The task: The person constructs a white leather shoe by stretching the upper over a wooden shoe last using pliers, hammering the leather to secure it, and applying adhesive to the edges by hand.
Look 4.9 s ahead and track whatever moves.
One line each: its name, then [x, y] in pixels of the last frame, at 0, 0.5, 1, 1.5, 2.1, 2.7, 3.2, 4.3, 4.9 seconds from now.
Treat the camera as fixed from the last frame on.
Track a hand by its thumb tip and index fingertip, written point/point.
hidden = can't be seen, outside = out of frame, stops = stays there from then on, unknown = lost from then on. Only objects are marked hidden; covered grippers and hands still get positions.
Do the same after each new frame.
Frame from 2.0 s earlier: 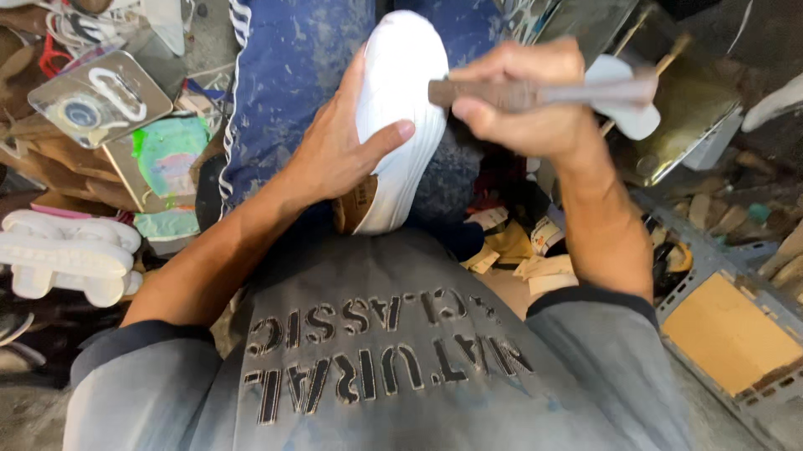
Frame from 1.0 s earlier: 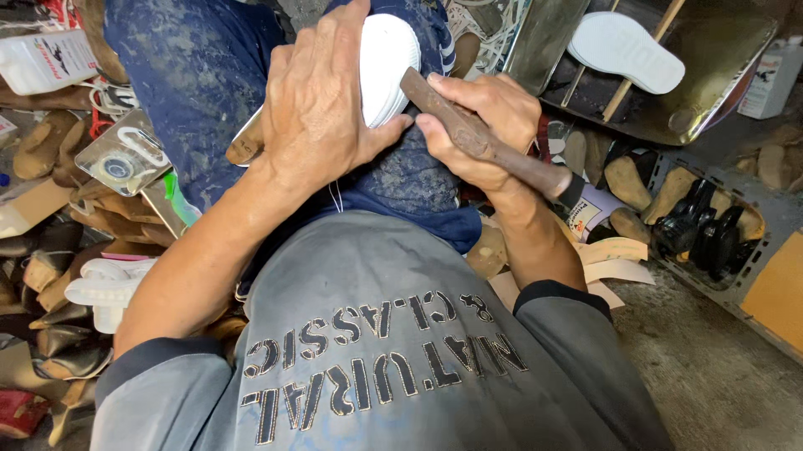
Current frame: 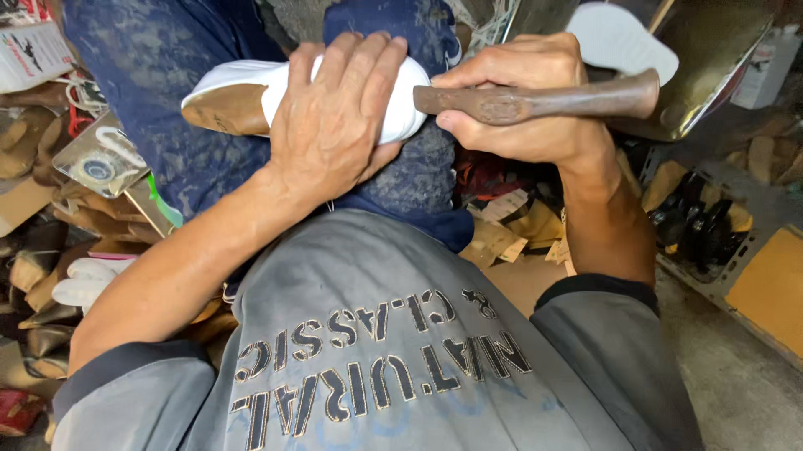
white leather shoe on wooden last: [307, 98] [322, 85] [312, 110] [291, 114] [306, 100] [276, 109] [286, 140] [283, 139] [319, 116]
rusty cobbler's hammer: [529, 103] [532, 16] [508, 133] [360, 62] [445, 136] [472, 99] [402, 187] [366, 152] [430, 149]
left hand: [401, 143]/[399, 43] [303, 158]/[233, 39] [300, 160]/[248, 125] [297, 166]/[251, 127] [289, 144]/[238, 104] [209, 135]/[190, 98] [223, 138]/[236, 125] [218, 154]/[234, 136] [303, 134]/[291, 84]
right hand: [441, 115]/[441, 90] [508, 52]/[509, 22] [476, 164]/[471, 137] [337, 94]/[372, 126] [417, 152]/[422, 134] [434, 130]/[440, 169] [372, 200]/[366, 182] [351, 182]/[363, 170] [405, 172]/[411, 151]

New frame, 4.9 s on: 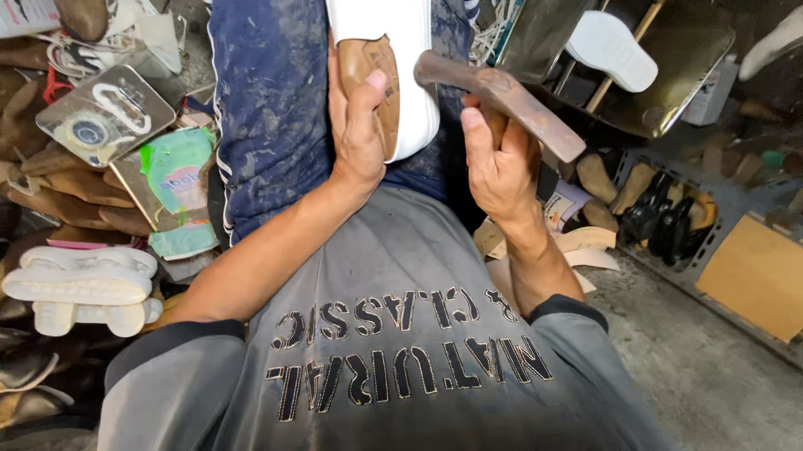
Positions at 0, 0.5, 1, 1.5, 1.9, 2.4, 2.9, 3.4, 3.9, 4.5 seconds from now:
white leather shoe on wooden last: [386, 63] [382, 53] [385, 52] [381, 50] [385, 55] [381, 50] [392, 54] [385, 59] [358, 70] [330, 98]
rusty cobbler's hammer: [499, 98] [551, 75] [488, 76] [453, 87] [461, 86] [523, 78] [493, 118] [527, 106] [498, 137] [445, 139]
left hand: [373, 77]/[358, 29] [353, 70]/[350, 22] [358, 75]/[332, 32] [357, 72]/[330, 30] [356, 74]/[334, 26] [355, 77]/[332, 32] [348, 66]/[346, 23] [342, 72]/[340, 32] [314, 96]/[339, 61] [253, 104]/[321, 74]
right hand: [474, 119]/[475, 103] [483, 72]/[475, 30] [465, 88]/[460, 54] [441, 82]/[452, 82] [458, 85]/[467, 77] [468, 74]/[460, 57] [473, 109]/[463, 98] [479, 115]/[487, 90] [475, 165]/[478, 181] [433, 164]/[458, 179]

